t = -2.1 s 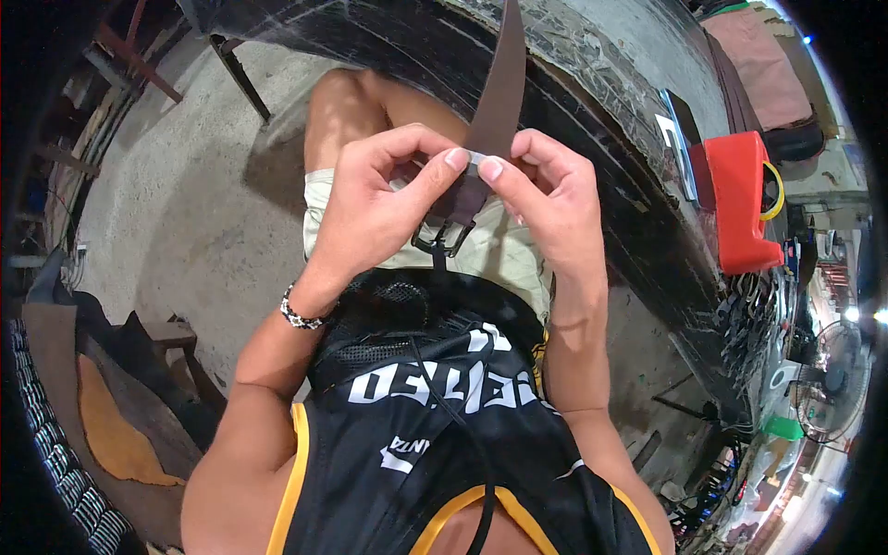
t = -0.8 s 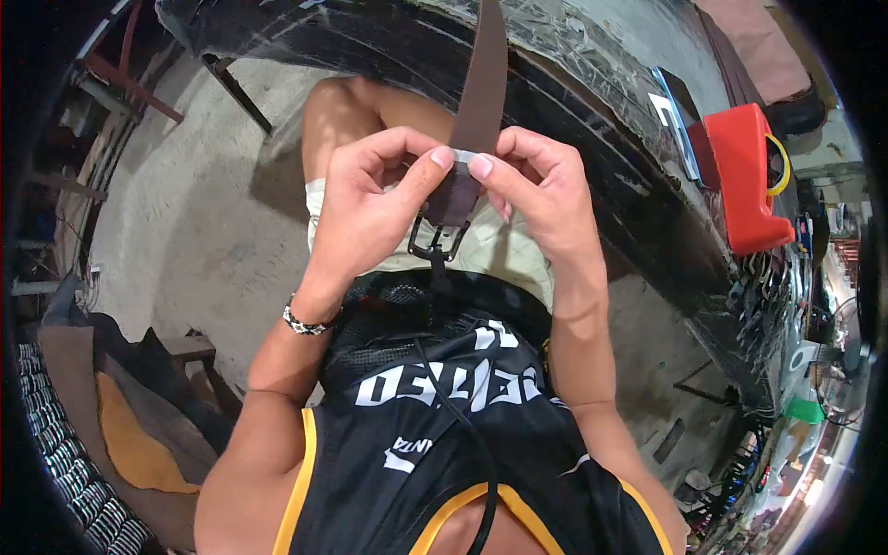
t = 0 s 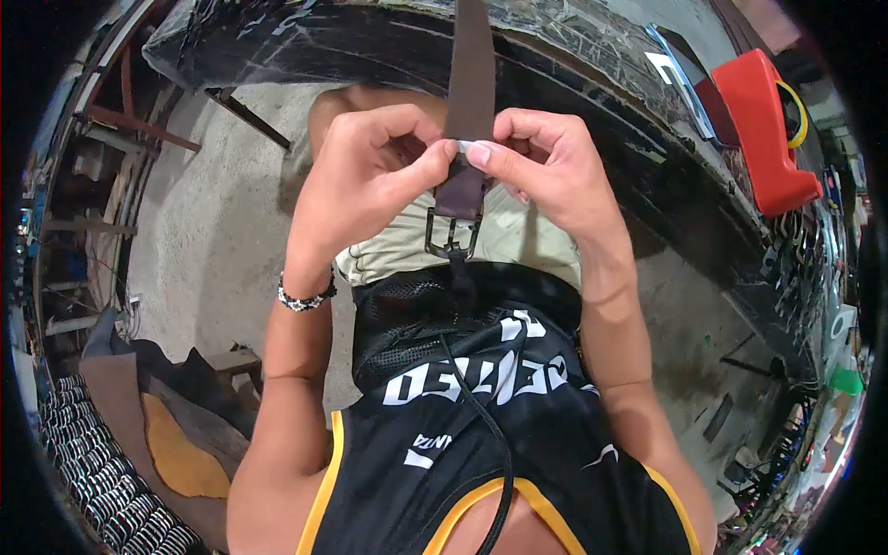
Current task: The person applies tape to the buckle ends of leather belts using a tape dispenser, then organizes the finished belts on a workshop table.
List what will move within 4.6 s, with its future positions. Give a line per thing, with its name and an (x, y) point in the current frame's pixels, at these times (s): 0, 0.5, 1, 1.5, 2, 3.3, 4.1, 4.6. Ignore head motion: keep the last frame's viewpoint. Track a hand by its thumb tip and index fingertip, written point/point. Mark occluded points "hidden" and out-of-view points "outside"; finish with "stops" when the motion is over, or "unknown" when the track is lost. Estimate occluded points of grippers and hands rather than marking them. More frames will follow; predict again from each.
brown leather belt: (470, 111) (474, 108) (473, 105) (470, 106) (467, 108) (455, 104) (478, 96) outside
left hand: (448, 155)/(432, 158) (447, 139)/(444, 144) (451, 150)/(447, 159) (446, 152)/(450, 160) (457, 155)/(451, 155) (453, 174)/(459, 163) (482, 185)/(483, 180) (519, 213)/(502, 211)
right hand: (474, 153)/(482, 164) (476, 151)/(484, 159) (466, 151)/(470, 156) (490, 154)/(491, 165) (475, 159)/(486, 167) (494, 158)/(478, 159) (487, 152)/(500, 169) unknown

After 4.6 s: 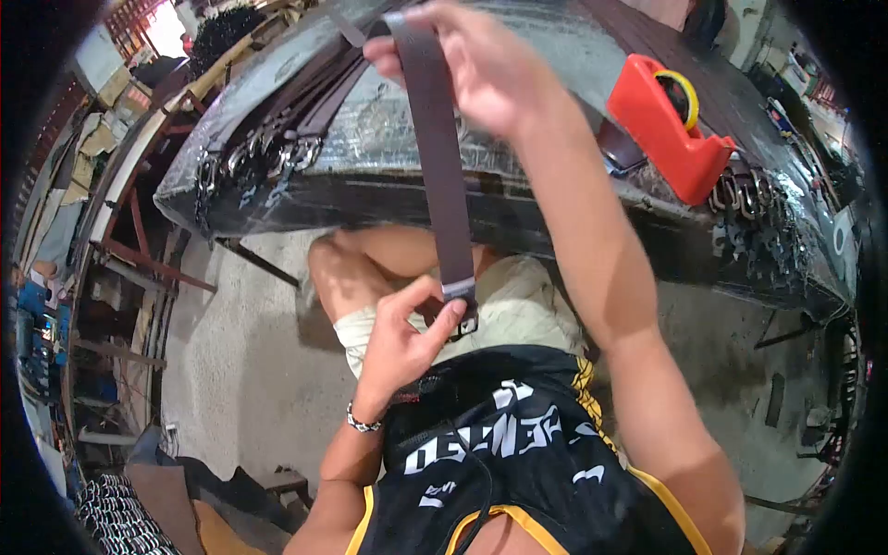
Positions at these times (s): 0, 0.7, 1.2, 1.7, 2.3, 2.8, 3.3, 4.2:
brown leather belt: (436, 132) hidden hidden (816, 204) (800, 264) (823, 231) (826, 239) (789, 179)

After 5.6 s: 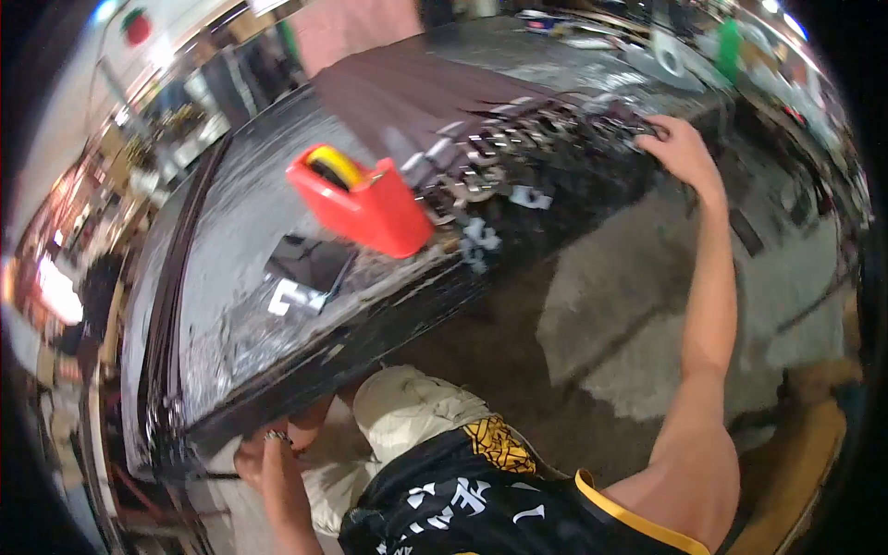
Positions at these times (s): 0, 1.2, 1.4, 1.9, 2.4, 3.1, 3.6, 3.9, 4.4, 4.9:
brown leather belt: (555, 97) (508, 91) (512, 94) (515, 92) (505, 83) (505, 91) hidden hidden hidden hidden
left hand: (278, 427)/(261, 414) (293, 409)/(283, 408) (283, 418)/(274, 414) (282, 413)/(276, 412) (262, 418)/(257, 415) (333, 451)/(329, 446) (269, 473)/(274, 471) (157, 469)/(160, 461) (143, 422)/(135, 425) (146, 384)/(140, 388)
right hand: (642, 143)/(651, 124) (643, 141)/(642, 129) (635, 153)/(632, 133) (628, 156)/(626, 132) (620, 141)/(617, 121) (622, 135)/(617, 121) (628, 137)/(623, 118) (584, 151)/(571, 124) (306, 350)/(294, 343) (292, 318)/(278, 302)

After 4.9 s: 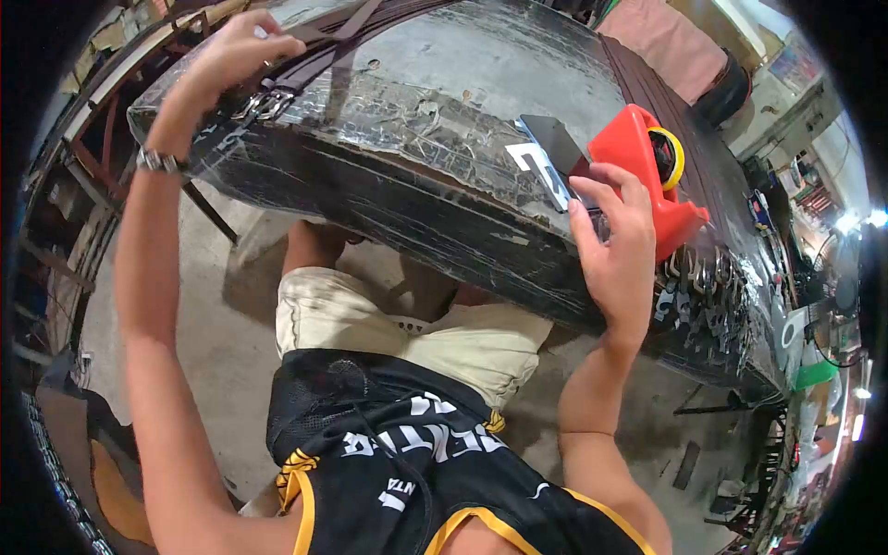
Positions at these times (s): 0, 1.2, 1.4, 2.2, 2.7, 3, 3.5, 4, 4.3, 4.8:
brown leather belt: (354, 22) (393, 173) (390, 175) (383, 199) (384, 196) (383, 198) stops
grey and white paper label: (544, 169) (536, 175) (564, 166) (382, 253) (373, 249) (372, 251) (374, 255) (378, 255) (383, 256) (375, 255)
left hand: (296, 43)/(278, 40) (386, 254)/(398, 244) (379, 246)/(386, 231) (375, 264)/(375, 251) (374, 257)/(377, 255) (371, 256)/(372, 255) (376, 261)/(377, 262) stops
right hand: (583, 205)/(588, 181) (552, 204)/(556, 192) (596, 183)/(603, 174) (423, 248)/(429, 238) (409, 243)/(417, 237) (407, 246)/(415, 241) (412, 250)/(419, 241) (411, 266)/(418, 256) (414, 257)/(424, 234) (402, 262)/(411, 263)

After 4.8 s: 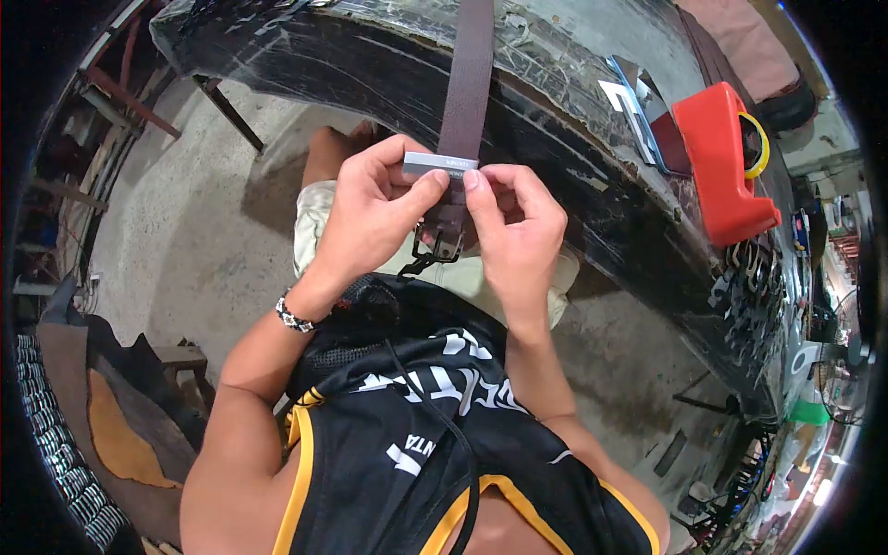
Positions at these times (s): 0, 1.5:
brown leather belt: (465, 108) (452, 90)
left hand: (444, 175)/(439, 173) (423, 153)/(432, 161)
right hand: (474, 179)/(482, 183) (467, 159)/(455, 166)

